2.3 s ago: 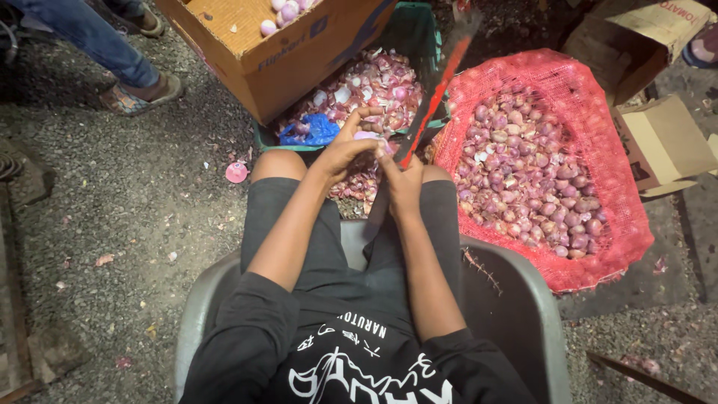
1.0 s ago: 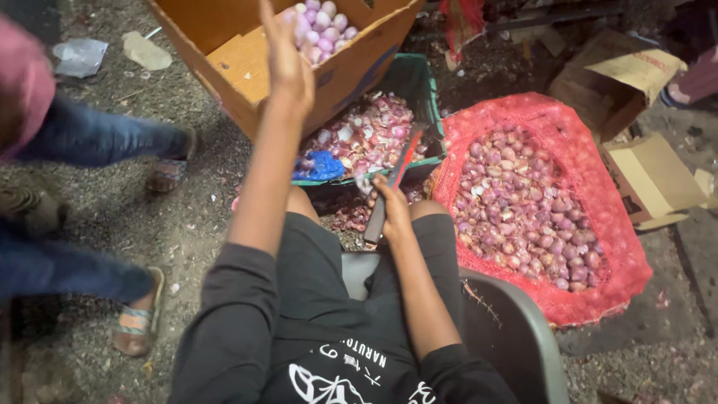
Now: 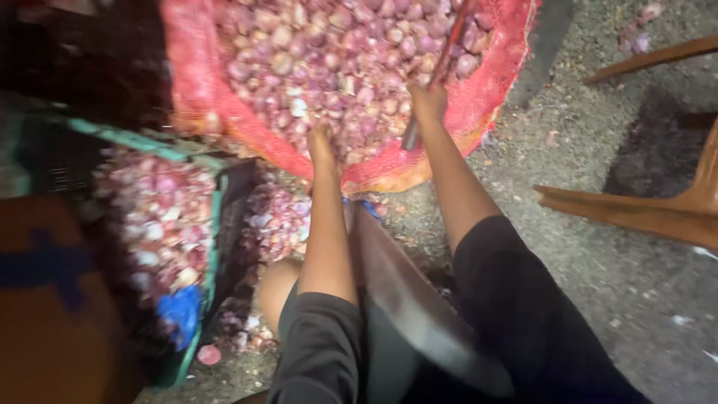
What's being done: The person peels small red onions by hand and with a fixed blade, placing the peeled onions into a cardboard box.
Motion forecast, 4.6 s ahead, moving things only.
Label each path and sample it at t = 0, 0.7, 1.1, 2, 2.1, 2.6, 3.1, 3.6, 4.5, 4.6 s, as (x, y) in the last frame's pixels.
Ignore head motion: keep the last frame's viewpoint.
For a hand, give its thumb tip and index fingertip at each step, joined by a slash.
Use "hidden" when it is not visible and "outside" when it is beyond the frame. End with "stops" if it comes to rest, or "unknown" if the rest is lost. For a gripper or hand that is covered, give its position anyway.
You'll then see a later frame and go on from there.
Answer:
long knife with red-streaked blade: (442, 65) (469, 27) (477, 19) (471, 15) (476, 8) (457, 18) (405, 40) (394, 40) (256, 34) (134, 99)
small red onion: hidden hidden hidden hidden hidden hidden (401, 70) (385, 89) (183, 125) (126, 191)
left hand: (323, 114)/(325, 118) (337, 112)/(330, 97) (344, 113)/(334, 97) (346, 101)/(343, 93) (351, 93)/(348, 84) (357, 83)/(354, 70) (371, 101)/(366, 82) (363, 90)/(364, 89) (109, 118)/(155, 101) (48, 186)/(90, 167)
right hand: (410, 85)/(417, 92) (448, 49)/(452, 38) (463, 44)/(472, 27) (452, 43)/(463, 13) (453, 43)/(464, 12) (440, 40)/(439, 19) (398, 80)/(398, 65) (389, 97)/(379, 76) (307, 111)/(289, 39) (235, 173)/(191, 110)

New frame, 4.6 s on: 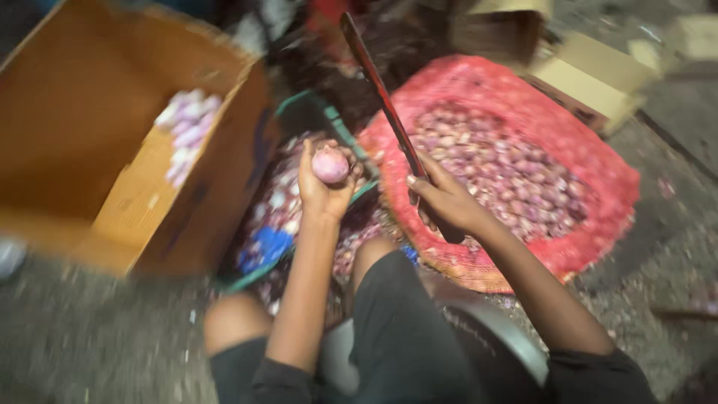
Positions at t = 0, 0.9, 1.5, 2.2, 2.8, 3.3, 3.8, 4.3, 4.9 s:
long knife with red-streaked blade: (397, 126) (245, 251) (254, 250) (257, 215) (313, 201) (307, 199) (279, 205) (333, 192) (315, 194)
small red onion: (330, 166) (252, 216) (256, 225) (283, 230) (260, 217) (253, 226) (282, 227) (307, 238) (265, 223)
left hand: (304, 139)/(331, 143) (233, 204)/(241, 216) (230, 217)/(243, 225) (252, 215)/(260, 216) (232, 214)/(248, 211) (224, 214)/(237, 204) (254, 209)/(273, 201) (287, 213)/(304, 214) (244, 205)/(266, 207)
right hand: (412, 186)/(409, 147) (278, 281)/(269, 254) (288, 284)/(281, 257) (295, 258)/(290, 234) (322, 214)/(313, 218) (311, 222)/(308, 224) (291, 267)/(294, 241) (317, 234)/(319, 232) (319, 231)/(324, 225)

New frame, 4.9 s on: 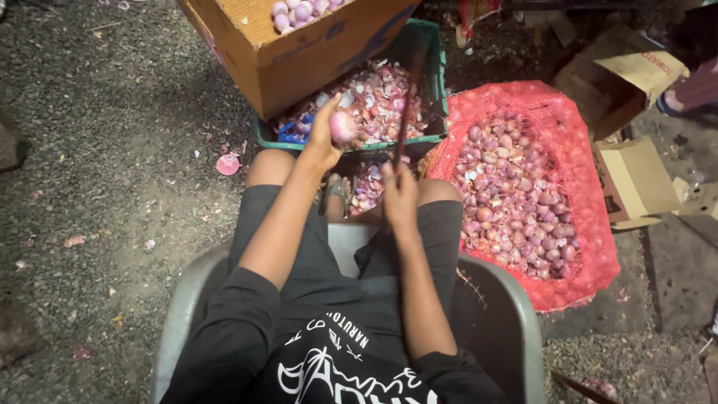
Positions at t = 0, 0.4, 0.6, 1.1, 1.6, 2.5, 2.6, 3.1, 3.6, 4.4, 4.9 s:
long knife with red-streaked blade: (404, 129) (328, 136) (330, 132) (333, 131) (348, 111) (374, 130) (384, 125) (389, 125) (406, 115) (363, 124) (433, 131)
small red onion: (342, 127) (323, 117) (327, 117) (326, 121) (349, 136) (339, 131) (329, 127) (334, 133) (365, 146) (351, 131) (360, 149)
left hand: (335, 98)/(352, 113) (307, 94)/(313, 101) (310, 99)/(305, 93) (315, 105)/(309, 96) (336, 113)/(333, 107) (329, 114)/(325, 111) (321, 110)/(317, 105) (322, 107)/(335, 115) (354, 117)/(369, 137) (342, 98)/(360, 91) (366, 120)/(387, 114)
right hand: (388, 164)/(390, 162) (340, 191)/(344, 158) (342, 193)/(347, 162) (343, 190)/(351, 157) (353, 177)/(366, 147) (359, 172)/(374, 148) (369, 167)/(382, 151) (355, 166)/(366, 150) (370, 158)/(378, 150) (354, 179)/(358, 173) (365, 173)/(379, 162)

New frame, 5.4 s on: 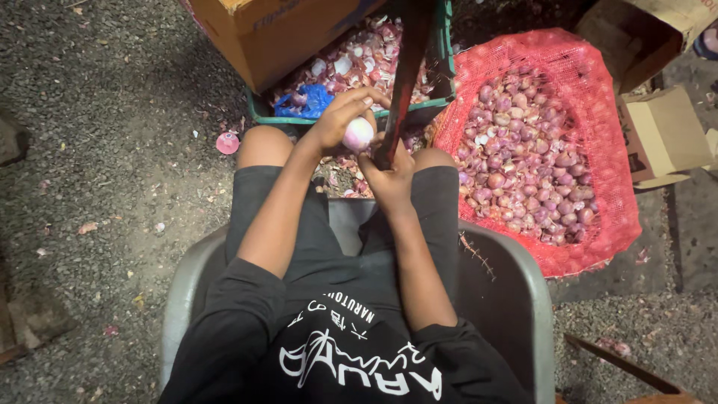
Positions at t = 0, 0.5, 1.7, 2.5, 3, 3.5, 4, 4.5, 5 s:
long knife with red-streaked blade: (402, 95) (404, 93) (371, 124) (407, 90) (436, 86) (401, 73) (399, 67) (334, 75) (360, 88)
small red onion: (358, 134) (356, 135) (352, 104) (364, 110) (362, 119) (361, 117) (366, 123) (344, 92) (348, 88)
left hand: (366, 106)/(386, 106) (364, 108)/(380, 111) (336, 75)/(340, 88) (352, 78)/(353, 80) (355, 82)/(365, 86) (351, 82)/(370, 96) (363, 83)/(368, 102) (329, 66)/(333, 78) (331, 62)/(325, 62)
right hand: (362, 154)/(373, 146) (357, 154)/(371, 149) (364, 145)/(372, 134) (359, 136)/(371, 125) (385, 141)/(387, 129) (364, 138)/(371, 126) (375, 135)/(379, 127) (355, 152)/(359, 120) (364, 145)/(373, 115)

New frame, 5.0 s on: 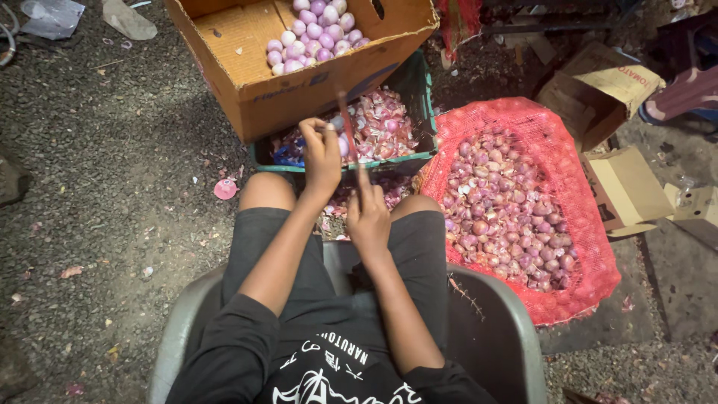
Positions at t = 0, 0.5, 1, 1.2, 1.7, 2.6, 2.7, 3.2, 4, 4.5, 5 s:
long knife with red-streaked blade: (352, 146) (351, 144) (410, 152) (409, 145) (411, 145) (423, 166) (424, 172) (401, 167) (546, 232) (516, 215) (536, 226)
small red onion: (342, 146) (347, 152) (359, 168) (366, 177) (359, 176) (356, 172) (358, 173) (345, 104) hidden hidden hidden
left hand: (327, 125)/(322, 125) (335, 134)/(328, 127) (356, 143)/(356, 143) (372, 153)/(374, 160) (360, 150)/(362, 157) (372, 163)/(360, 166) (365, 154)/(361, 160) (326, 93)/(342, 89) (462, 181)/(459, 181) (474, 202)/(475, 204) (479, 207)/(479, 206)
right hand: (357, 195)/(364, 168) (352, 197)/(360, 169) (369, 183)/(375, 175) (364, 185)/(373, 176) (367, 187)/(375, 178) (391, 185)/(394, 182) (394, 189)/(397, 183) (372, 184)/(376, 179) (520, 209)/(540, 220) (484, 219)/(494, 225) (511, 219)/(508, 220)

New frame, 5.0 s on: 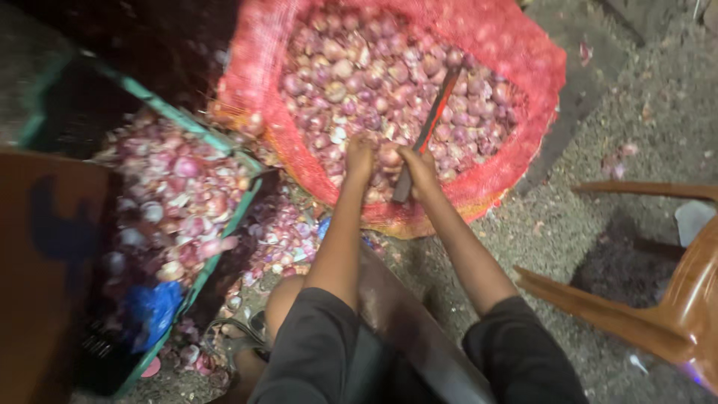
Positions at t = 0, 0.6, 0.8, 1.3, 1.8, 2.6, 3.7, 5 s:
long knife with red-streaked blade: (429, 129) (189, 208) (31, 329) (124, 342) (119, 364) outside outside outside
small red onion: (388, 155) (217, 271) (112, 355) (82, 362) (91, 331) (98, 319) (64, 368) (79, 370)
left hand: (368, 143)/(370, 135) (167, 269)/(218, 248) (62, 367)/(69, 338) (38, 370)/(52, 361) (46, 344)/(48, 331) (68, 325)/(50, 334) (22, 378)/(23, 389) (44, 374)/(31, 393)
right hand: (399, 149)/(399, 146) (222, 261)/(233, 238) (102, 368)/(108, 334) (190, 369)/(162, 348) (185, 388)/(155, 365) outside outside outside

